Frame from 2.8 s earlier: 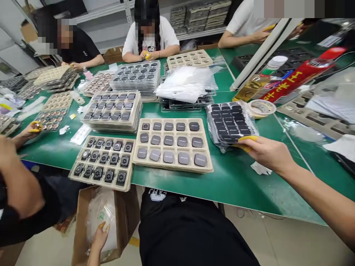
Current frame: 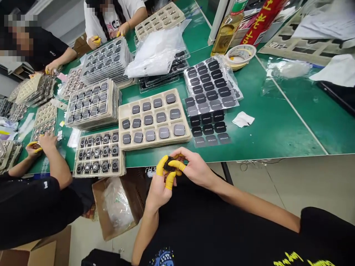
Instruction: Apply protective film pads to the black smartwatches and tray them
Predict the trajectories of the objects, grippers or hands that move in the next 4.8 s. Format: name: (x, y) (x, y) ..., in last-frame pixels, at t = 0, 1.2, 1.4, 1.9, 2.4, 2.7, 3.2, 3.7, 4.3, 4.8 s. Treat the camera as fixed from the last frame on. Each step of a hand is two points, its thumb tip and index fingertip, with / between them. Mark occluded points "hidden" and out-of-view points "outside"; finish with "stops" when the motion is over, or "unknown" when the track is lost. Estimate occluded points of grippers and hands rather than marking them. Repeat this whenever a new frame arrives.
black smartwatch body: (169, 165) (176, 162) (175, 163) (169, 158) (155, 170) (105, 178) (87, 162) (89, 162) (90, 162) (84, 161)
small white cleaning wipe: (243, 120) (243, 120) (243, 120) (243, 120) (141, 101) (92, 93) (58, 106) (64, 106) (60, 109) (73, 105)
left hand: (174, 174)/(172, 161) (185, 165)/(177, 155) (185, 167)/(177, 155) (179, 161)/(172, 152) (157, 171)/(160, 164) (101, 172)/(103, 168) (84, 159)/(84, 159) (86, 160)/(86, 158) (85, 160)/(85, 157) (83, 158)/(82, 158)
right hand: (168, 161)/(169, 158) (295, 43)/(307, 37) (293, 50)/(311, 41) (244, 123)/(239, 121) unknown

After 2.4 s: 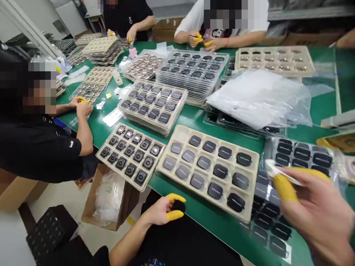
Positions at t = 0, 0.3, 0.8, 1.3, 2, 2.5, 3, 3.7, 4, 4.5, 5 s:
black smartwatch body: (178, 206) (122, 173) (108, 138) (109, 139) (109, 139) (106, 137) (147, 167) (208, 208) (216, 195) (213, 187) (216, 192)
small white cleaning wipe: (212, 132) (165, 88) (116, 71) (118, 73) (115, 74) (138, 88) (269, 223) (220, 210) (226, 203) (220, 184) (222, 183)
left hand: (188, 220)/(187, 206) (127, 170)/(128, 164) (110, 136)/(110, 135) (111, 138)/(111, 135) (110, 138)/(111, 134) (111, 136)/(110, 134) (149, 181)/(152, 155) (228, 240)/(232, 207) (222, 216)/(227, 191) (224, 209)/(228, 186) (224, 210)/(226, 186)

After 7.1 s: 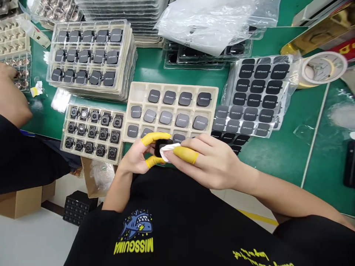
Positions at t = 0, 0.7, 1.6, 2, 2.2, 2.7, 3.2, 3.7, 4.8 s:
small white cleaning wipe: (168, 151) (167, 155) (179, 160) (165, 147) (179, 139) (169, 156) (182, 139) (165, 143) (169, 151)
left hand: (168, 164)/(170, 137) (168, 167)/(174, 143) (167, 169)/(168, 140) (169, 167)/(172, 141) (167, 161)/(166, 136) (168, 167)/(171, 139) (162, 161)/(164, 138) (167, 161)/(168, 137) (166, 165)/(168, 139)
right hand: (177, 157)/(167, 155) (174, 162)/(165, 161) (188, 164)/(174, 166) (175, 152)/(164, 152) (185, 141)/(177, 142) (177, 160)/(166, 159) (192, 139)/(182, 141) (177, 142)/(164, 142) (181, 151)/(168, 149)

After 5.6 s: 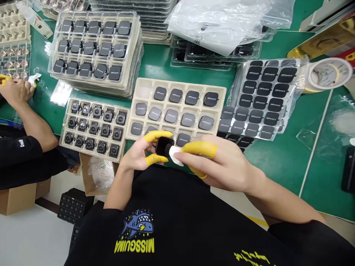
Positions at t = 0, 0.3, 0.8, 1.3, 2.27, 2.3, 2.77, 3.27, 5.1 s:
black smartwatch body: (164, 146) (162, 145) (166, 148) (161, 144) (171, 148) (170, 148) (178, 152) (177, 153) (201, 194)
clear sheet of black film pads: (235, 137) (235, 137) (235, 137) (235, 137) (235, 137) (235, 137) (235, 137) (235, 137) (274, 191)
small white cleaning wipe: (176, 154) (181, 131) (170, 152) (187, 136) (263, 149) (279, 149) (294, 155) (276, 149) (289, 159)
left hand: (168, 164)/(171, 136) (167, 160)/(168, 135) (170, 165)/(174, 137) (168, 159)/(166, 134) (178, 160)/(174, 138) (178, 160)/(174, 138) (183, 163)/(179, 142) (182, 164)/(176, 143) (223, 232)/(241, 200)
right hand: (188, 156)/(173, 156) (188, 137)/(176, 136) (177, 156)/(167, 155) (195, 136)/(186, 136) (267, 153)/(263, 147) (277, 153)/(274, 145) (288, 159)/(288, 152) (276, 146)/(272, 148) (297, 187)/(308, 173)

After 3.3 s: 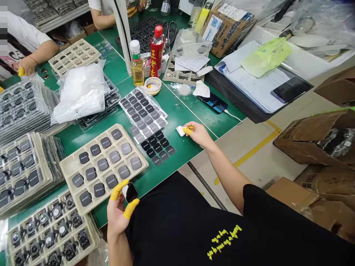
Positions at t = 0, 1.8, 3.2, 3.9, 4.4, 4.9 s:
black smartwatch body: (130, 192) (144, 219) hidden (130, 228) (128, 220) (125, 213)
clear sheet of black film pads: (154, 143) (161, 179) (138, 207) (130, 202) (132, 198) (131, 194)
left hand: (137, 199)/(126, 184) (170, 237)/(163, 198) unknown
right hand: (180, 128)/(182, 130) (165, 166)/(162, 155) (149, 194)/(139, 180) (132, 193)/(141, 180) (133, 183)/(131, 176) (135, 173)/(130, 182)

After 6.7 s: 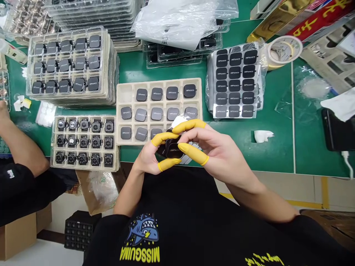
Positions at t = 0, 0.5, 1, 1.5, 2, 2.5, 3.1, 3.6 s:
black smartwatch body: (172, 149) (171, 149) (171, 150) (169, 149) (169, 152) (160, 150) (149, 154) (142, 155)
clear sheet of black film pads: (181, 139) (181, 139) (179, 141) (182, 144) (174, 145) (166, 154) (153, 154) (143, 149)
single black film pad: (175, 148) (173, 148) (172, 150) (169, 149) (170, 152) (160, 149) (148, 152) (142, 155)
left hand: (180, 166)/(177, 137) (179, 166)/(175, 137) (177, 167)/(174, 138) (176, 166)/(173, 138) (175, 168)/(174, 141) (166, 168)/(164, 141) (156, 167)/(153, 147) (151, 169)/(146, 146)
right hand: (178, 146)/(178, 149) (177, 145)/(178, 149) (174, 148)/(175, 150) (174, 151)/(175, 133) (161, 152)/(169, 147) (151, 158)/(156, 146) (138, 160)/(145, 152) (133, 160)/(136, 152)

